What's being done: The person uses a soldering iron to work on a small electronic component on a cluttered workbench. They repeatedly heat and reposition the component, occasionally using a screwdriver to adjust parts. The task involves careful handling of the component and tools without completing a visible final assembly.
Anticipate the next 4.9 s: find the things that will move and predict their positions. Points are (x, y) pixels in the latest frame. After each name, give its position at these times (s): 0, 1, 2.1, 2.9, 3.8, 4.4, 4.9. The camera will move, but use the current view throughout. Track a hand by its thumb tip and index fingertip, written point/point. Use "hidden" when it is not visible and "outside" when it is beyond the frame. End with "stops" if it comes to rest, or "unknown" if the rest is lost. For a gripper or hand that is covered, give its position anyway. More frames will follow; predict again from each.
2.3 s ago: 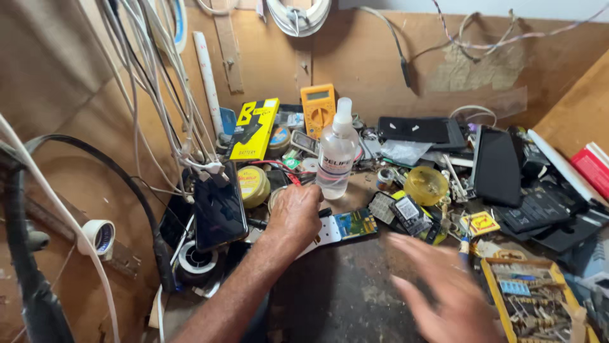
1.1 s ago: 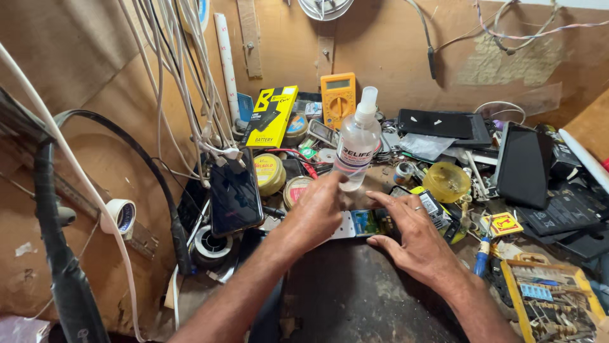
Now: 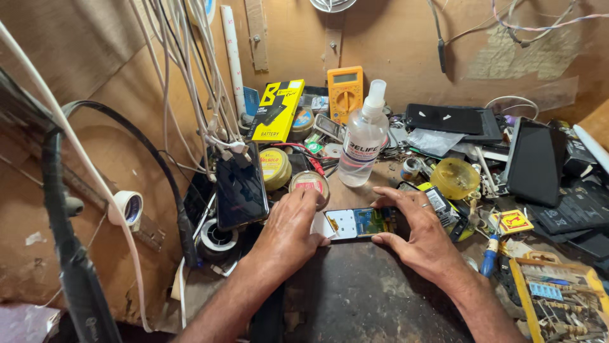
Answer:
blue phone circuit board with white keypad: (358, 223) (381, 226) (391, 220) (406, 219) (414, 218) (413, 220) (403, 228)
small LCD screen with orange flex cable: (321, 226) (351, 225) (363, 215) (388, 221) (403, 233) (397, 236) (374, 230)
left hand: (324, 242)/(318, 204) (364, 224)/(358, 218) (371, 220)/(361, 203) (387, 212)/(387, 213) (411, 223)/(407, 223) (407, 228)/(401, 226) (388, 228)/(380, 222)
right hand: (375, 240)/(376, 187) (389, 247)/(396, 194) (399, 241)/(412, 190) (415, 240)/(422, 200) (437, 213)/(425, 209) (431, 224)/(425, 209) (424, 226)/(426, 207)

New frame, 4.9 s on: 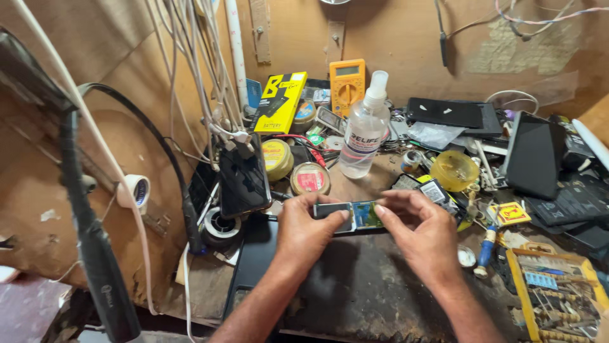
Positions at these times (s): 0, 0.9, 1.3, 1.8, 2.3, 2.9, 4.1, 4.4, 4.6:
blue phone circuit board with white keypad: (362, 215) (364, 208) (350, 188) (349, 188) (347, 178) stops
small LCD screen with orange flex cable: (333, 216) (311, 230) (352, 237) (362, 226) (356, 226) (344, 223) (344, 208) stops
purple-handled soldering iron: hidden hidden hidden hidden hidden outside (529, 245) (441, 232) (432, 242)
left hand: (344, 214)/(338, 209) (323, 226)/(317, 217) (357, 237)/(353, 226) (355, 228)/(356, 221) (352, 230)/(348, 220) (354, 234)/(342, 216) (353, 218)/(340, 202) stops
right hand: (378, 212)/(383, 195) (371, 228)/(377, 191) (357, 206)/(366, 172) (359, 204)/(367, 166) (409, 202)/(427, 169) outside (543, 275)/(542, 271) (459, 233)/(445, 221) (431, 247)/(430, 236)

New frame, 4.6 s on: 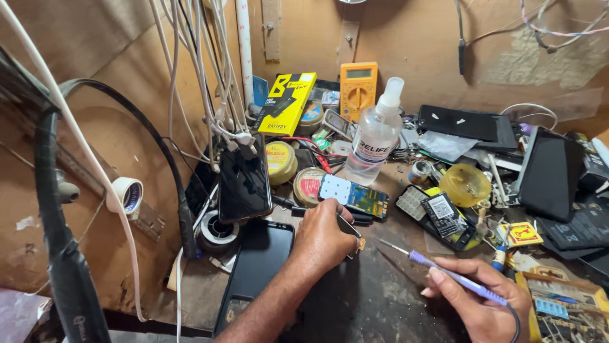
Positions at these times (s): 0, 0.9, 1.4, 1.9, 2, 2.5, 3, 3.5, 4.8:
purple-handled soldering iron: (442, 272) (433, 281) (431, 279) (436, 278) (436, 278) (436, 279) (437, 281) (437, 283) (434, 285)
right hand: (442, 278)/(440, 265) (429, 286)/(423, 268) (429, 284)/(423, 267) (432, 282)/(426, 265) (432, 283)/(426, 264) (434, 286)/(429, 267) (435, 288)/(430, 270) (434, 289)/(427, 271) (432, 290)/(426, 274)

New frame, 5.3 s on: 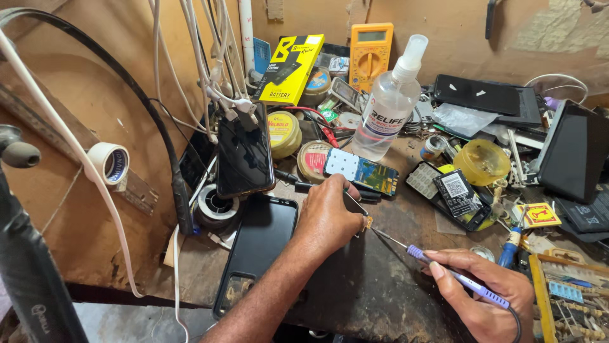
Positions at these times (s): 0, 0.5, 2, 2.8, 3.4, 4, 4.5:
small LCD screen with orange flex cable: (356, 207) (354, 207) (352, 211) (372, 217) (372, 214) stops
purple-handled soldering iron: (442, 268) (440, 269) (454, 263) (465, 272) (454, 280) stops
left hand: (360, 219)/(349, 197) (358, 220)/(348, 197) (362, 221)/(353, 199) (370, 224)/(364, 205) (372, 224)/(364, 203) stops
right hand: (438, 273)/(432, 255) (436, 275)/(430, 257) (450, 265)/(444, 246) (456, 275)/(452, 257) (447, 288)/(443, 271) stops

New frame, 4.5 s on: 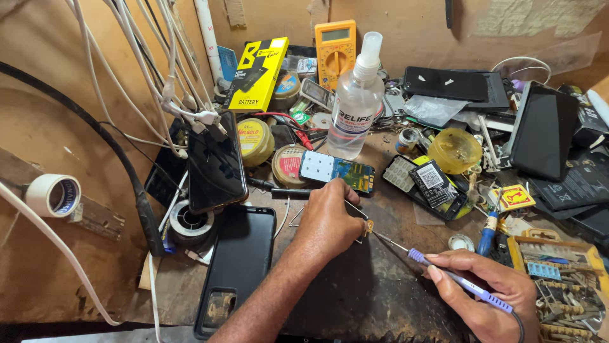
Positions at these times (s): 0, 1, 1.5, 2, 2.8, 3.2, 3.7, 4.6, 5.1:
small LCD screen with orange flex cable: (357, 212) (361, 214) (364, 216) (366, 215) (368, 213) (368, 212) (359, 216) (379, 219) (382, 211)
purple-handled soldering iron: (442, 272) (449, 272) (452, 273) (455, 271) (456, 268) (456, 267) (466, 261) (476, 259) (479, 263)
left hand: (358, 222)/(349, 202) (365, 224)/(354, 204) (367, 225)/(355, 204) (368, 223)/(358, 203) (370, 222)/(360, 201) (371, 222)/(359, 201) (373, 222)/(363, 205) (392, 227)/(382, 207) (381, 218)/(378, 206)
right hand: (437, 279)/(431, 262) (444, 279)/(438, 261) (446, 279)/(440, 261) (450, 278)/(443, 259) (451, 275)/(445, 256) (451, 274)/(446, 254) (461, 264)/(456, 247) (463, 258)/(462, 240) (467, 259)/(461, 244)

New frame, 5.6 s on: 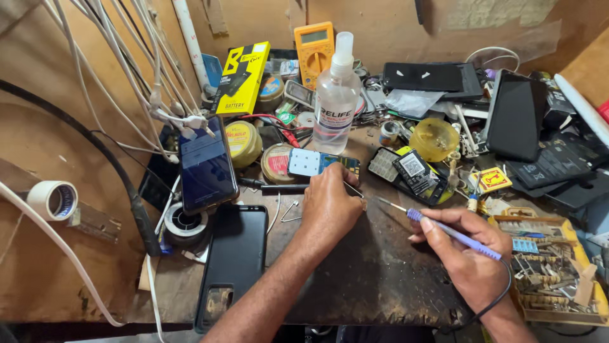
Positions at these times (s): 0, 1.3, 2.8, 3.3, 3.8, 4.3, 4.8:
small LCD screen with orange flex cable: (354, 191) (353, 191) (379, 248) (368, 236) (376, 239) (342, 228) (331, 222)
purple-handled soldering iron: (441, 229) (488, 262) (464, 265) (442, 252) (453, 258) (561, 287) outside
left hand: (356, 200)/(348, 181) (360, 200)/(343, 178) (380, 262)/(384, 250) (361, 254)/(370, 234) (366, 263)/(375, 240) (348, 244)/(342, 215) (338, 236)/(333, 209)
right hand: (428, 224)/(422, 213) (477, 252)/(477, 238) (424, 246)/(428, 230) (399, 238)/(409, 221) (409, 245)/(422, 231) (580, 279)/(534, 241) outside

